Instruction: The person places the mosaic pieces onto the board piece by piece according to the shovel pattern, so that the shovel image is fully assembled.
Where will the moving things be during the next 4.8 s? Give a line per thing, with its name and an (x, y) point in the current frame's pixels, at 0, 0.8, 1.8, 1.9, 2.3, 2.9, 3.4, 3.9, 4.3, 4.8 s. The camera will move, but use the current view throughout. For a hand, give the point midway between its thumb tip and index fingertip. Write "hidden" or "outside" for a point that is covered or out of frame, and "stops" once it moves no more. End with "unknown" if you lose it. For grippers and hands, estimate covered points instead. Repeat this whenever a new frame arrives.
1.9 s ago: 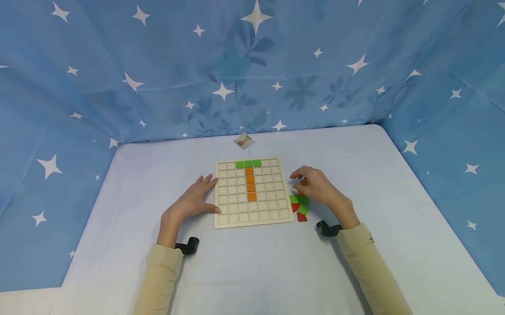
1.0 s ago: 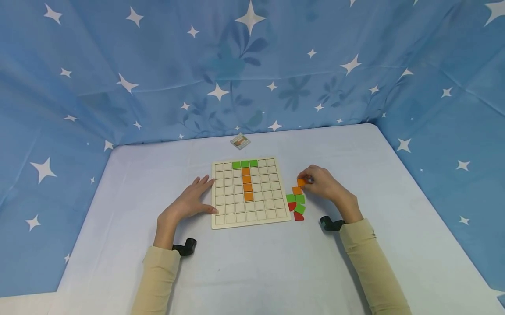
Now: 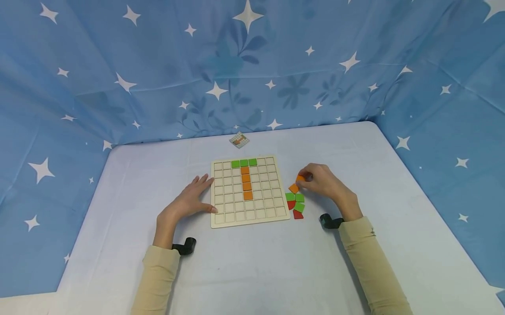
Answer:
orange square tile: (301, 179) (290, 182) (269, 189) (267, 190) (259, 192) stops
right hand: (302, 181) (293, 185) (270, 193) (268, 193) (261, 196) (259, 196) (260, 195) (275, 188) (290, 185) (308, 184)

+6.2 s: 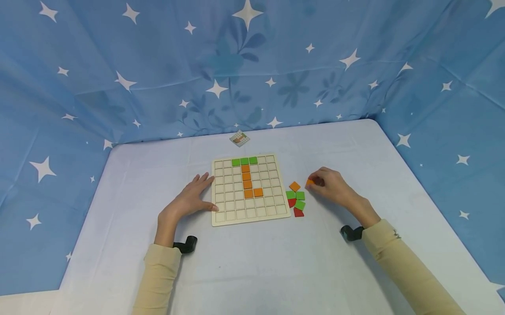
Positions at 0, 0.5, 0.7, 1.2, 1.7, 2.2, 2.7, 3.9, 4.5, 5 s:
orange square tile: (310, 183) (310, 184) (310, 185) (302, 183) (290, 182) (278, 182) (267, 184) (241, 193) stops
right hand: (313, 184) (313, 186) (312, 186) (305, 185) (291, 185) (280, 184) (268, 187) (241, 195) stops

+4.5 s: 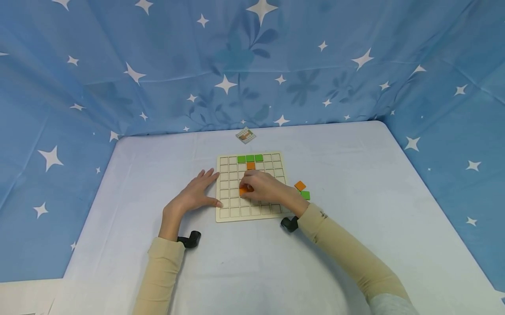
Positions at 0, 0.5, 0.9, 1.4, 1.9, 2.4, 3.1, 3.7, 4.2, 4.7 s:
right hand: (244, 194) (245, 195) (248, 192) (255, 191) (266, 190) (279, 190) (299, 187) (303, 187) stops

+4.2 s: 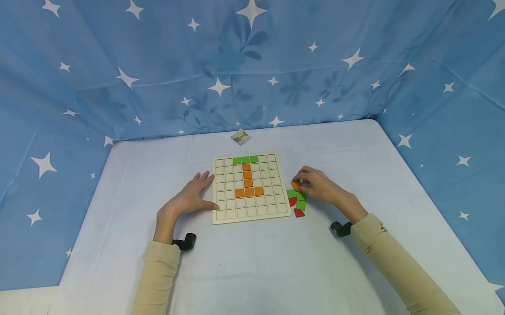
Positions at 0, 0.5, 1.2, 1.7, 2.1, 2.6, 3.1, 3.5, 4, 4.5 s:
orange square tile: (296, 186) (297, 185) (295, 183) (288, 183) (281, 184) (272, 188) (262, 193) (256, 197) (252, 201) (251, 201)
right hand: (299, 187) (301, 186) (298, 186) (290, 186) (283, 188) (273, 191) (264, 196) (258, 200) (253, 203) (253, 204)

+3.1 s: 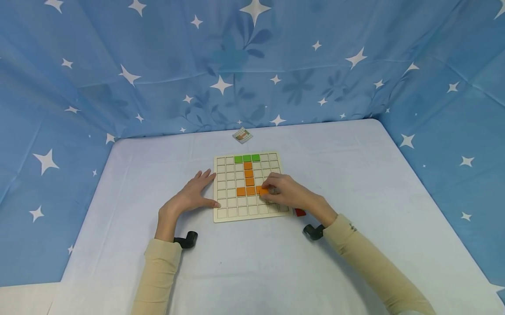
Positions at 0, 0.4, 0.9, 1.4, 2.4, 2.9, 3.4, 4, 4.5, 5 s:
orange square tile: (264, 192) (258, 196) (253, 200) stops
right hand: (265, 195) (259, 199) (255, 201) (254, 203) (265, 199) (279, 196) (293, 196) (300, 196) (298, 194) (295, 193)

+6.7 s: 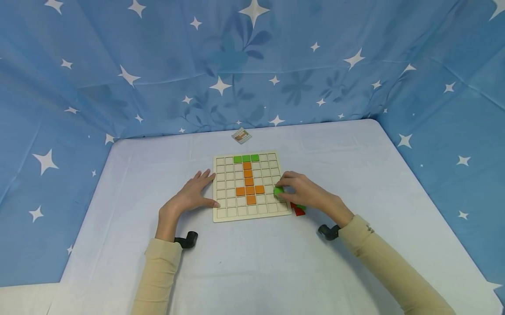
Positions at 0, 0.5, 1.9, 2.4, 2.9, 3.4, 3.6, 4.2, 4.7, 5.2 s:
green square tile: (279, 192) (271, 193) (260, 199) stops
right hand: (280, 194) (273, 196) (263, 201) (264, 202) (269, 199) (280, 197) (284, 197) (296, 200) (305, 199) (307, 198)

